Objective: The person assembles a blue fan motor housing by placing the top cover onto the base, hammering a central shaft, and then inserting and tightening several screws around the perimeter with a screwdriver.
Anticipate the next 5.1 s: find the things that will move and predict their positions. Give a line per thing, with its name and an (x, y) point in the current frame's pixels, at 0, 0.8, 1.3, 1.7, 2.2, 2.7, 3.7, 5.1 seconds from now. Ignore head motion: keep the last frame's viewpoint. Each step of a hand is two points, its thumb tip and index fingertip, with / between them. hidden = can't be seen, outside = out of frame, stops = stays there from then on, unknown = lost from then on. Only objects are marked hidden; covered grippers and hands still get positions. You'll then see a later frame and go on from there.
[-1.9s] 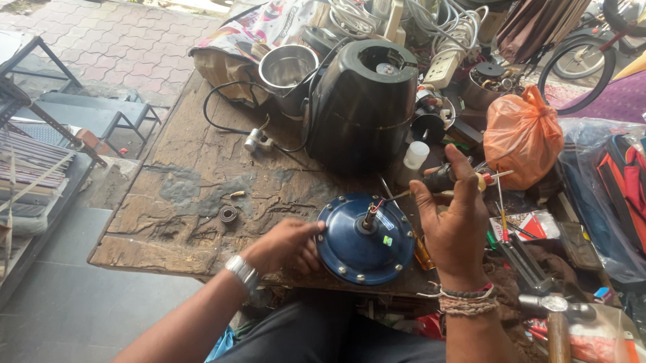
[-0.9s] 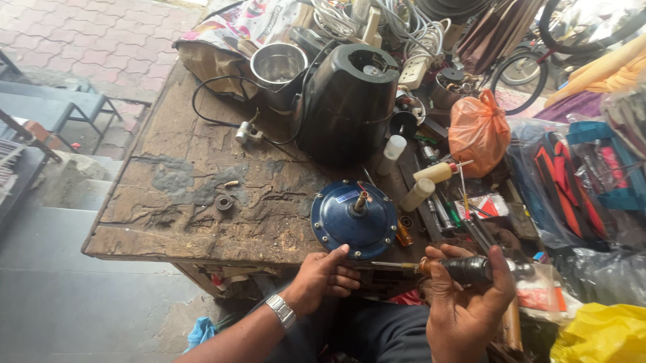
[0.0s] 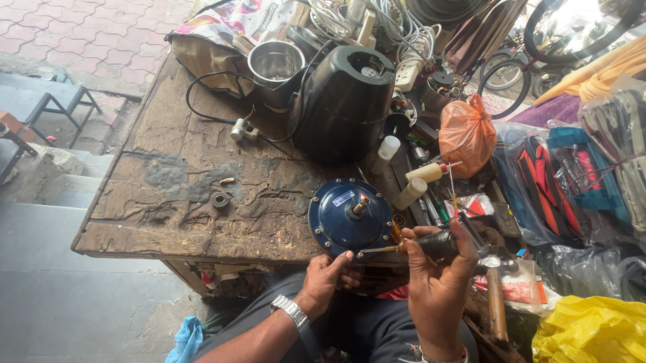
black-handled screwdriver with orange collar: (412, 245) (394, 228) (403, 234) (400, 239) (391, 232) (393, 234) stops
right hand: (410, 247)/(448, 220) (395, 223)/(415, 179) (405, 227)/(437, 191) (398, 234)/(425, 198) (388, 230)/(405, 185) (389, 237)/(406, 194) (385, 241)/(390, 204) (392, 238)/(399, 208)

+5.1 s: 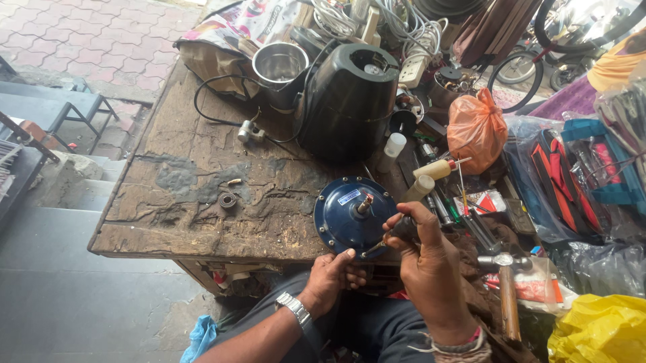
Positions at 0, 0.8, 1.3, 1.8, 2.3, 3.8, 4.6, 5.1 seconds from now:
round blue fan motor housing: (355, 218) (345, 224) (293, 219) (292, 218) (294, 215) (290, 222) stops
black-handled screwdriver with orange collar: (392, 235) (436, 279) (375, 236) (367, 214) (369, 213) (350, 234) (342, 233) (329, 228)
left hand: (351, 250)/(355, 263) (327, 247)/(329, 261) (271, 244)/(272, 266) (294, 212)/(299, 196) (297, 211)/(291, 201) (311, 214)/(284, 184) stops
right hand: (390, 236)/(395, 206) (443, 280)/(486, 258) (378, 243)/(404, 210) (364, 214)/(375, 187) (368, 212)/(382, 190) (354, 241)/(371, 209) (347, 240)/(354, 212) (329, 238)/(330, 210)

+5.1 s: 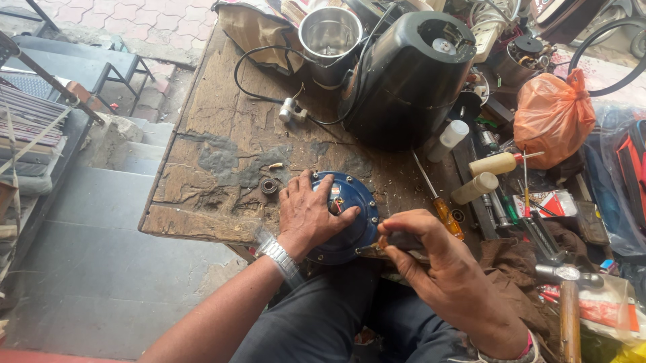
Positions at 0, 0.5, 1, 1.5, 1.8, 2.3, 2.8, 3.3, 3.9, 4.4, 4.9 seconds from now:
black-handled screwdriver with orange collar: (389, 242) (376, 238) (366, 241) (376, 227) (403, 228) (392, 243) (379, 236) (408, 230) (489, 226) (452, 232) (415, 249)
left hand: (356, 212)/(328, 175) (354, 209)/(327, 174) (345, 209)/(335, 175) (347, 202)/(338, 170) (345, 201)/(337, 170) (343, 199)/(329, 171) (343, 197)/(330, 169) (341, 198)/(327, 170) (351, 204)/(340, 156) (341, 197)/(314, 175) (345, 196)/(324, 173)
right hand: (388, 254)/(391, 222) (384, 221)/(364, 221) (376, 248)/(358, 252) (395, 216)/(385, 220) (459, 188)/(437, 205) (415, 216)/(386, 222) (377, 223)/(360, 232) (451, 193)/(438, 202) (515, 215)/(542, 209) (443, 228)/(477, 197) (410, 252)/(445, 206)

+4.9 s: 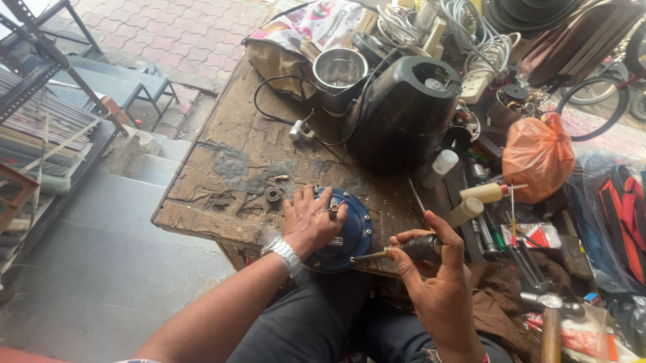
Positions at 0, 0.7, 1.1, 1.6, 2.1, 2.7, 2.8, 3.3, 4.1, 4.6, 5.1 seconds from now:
black-handled screwdriver with orange collar: (400, 250) (374, 232) (371, 234) (368, 237) (372, 229) (370, 234) (371, 230) (387, 239) (461, 256) (459, 256) (419, 247)
left hand: (344, 208)/(327, 187) (344, 208)/(326, 186) (345, 206)/(327, 185) (346, 207)/(327, 184) (346, 213)/(327, 191) (346, 210)/(326, 191) (347, 210)/(327, 188) (346, 211)/(325, 187) (354, 219)/(354, 193) (344, 209)/(334, 185) (345, 210)/(326, 187)
right hand: (395, 253)/(427, 213) (366, 237)/(381, 194) (371, 206)/(369, 216) (370, 205)/(371, 223) (378, 223)/(365, 229) (368, 228)/(355, 228) (372, 237)/(353, 237) (421, 207)/(406, 216) (488, 227)/(473, 229) (488, 228)/(476, 228) (456, 220)/(439, 225)

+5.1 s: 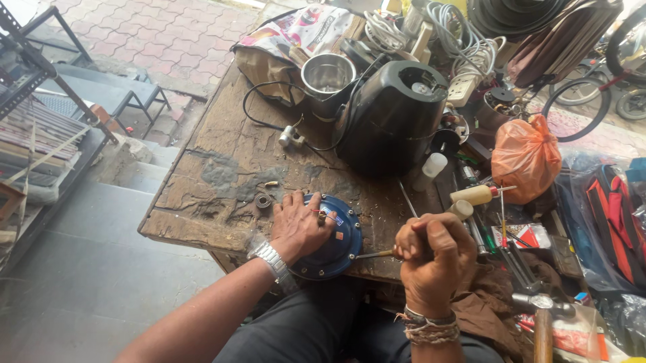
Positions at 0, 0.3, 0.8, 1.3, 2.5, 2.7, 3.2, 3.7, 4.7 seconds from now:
black-handled screwdriver with orange collar: (402, 252) (388, 248) (374, 234) (359, 227) (372, 226) (361, 226) (373, 225) (383, 222) (397, 222)
right hand: (437, 224)/(421, 230) (413, 224)/(399, 228) (402, 193)/(379, 209) (357, 226)/(349, 228) (396, 194)/(377, 205) (388, 185)/(372, 191) (397, 190)/(378, 191) (389, 200)/(402, 184) (357, 261)/(377, 233)

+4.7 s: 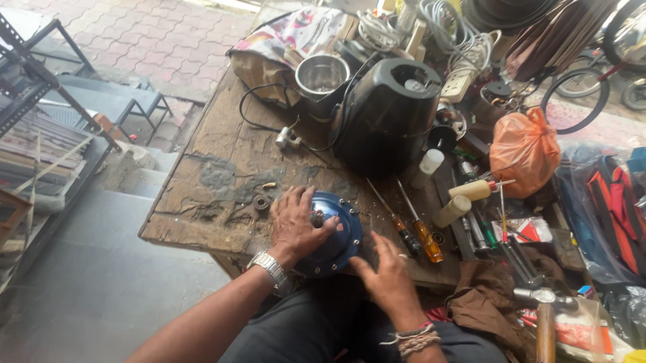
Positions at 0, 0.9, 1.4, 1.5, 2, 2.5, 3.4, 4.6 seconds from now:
black-handled screwdriver with orange collar: (398, 222) (398, 222) (398, 222) (398, 222) (398, 222) (398, 222) (398, 222) (383, 224)
left hand: (335, 222)/(310, 186) (350, 183)/(350, 228) (306, 214)/(313, 197) (314, 244)/(314, 204) (333, 239)/(306, 198) (332, 229)/(319, 195) (328, 220)/(303, 192) (326, 221)/(306, 192)
right hand: (355, 262)/(375, 234) (325, 282)/(358, 226) (325, 278)/(360, 225) (326, 278)/(359, 225) (351, 257)/(364, 238) (342, 265)/(357, 241) (363, 256)/(369, 239) (388, 252)/(397, 232)

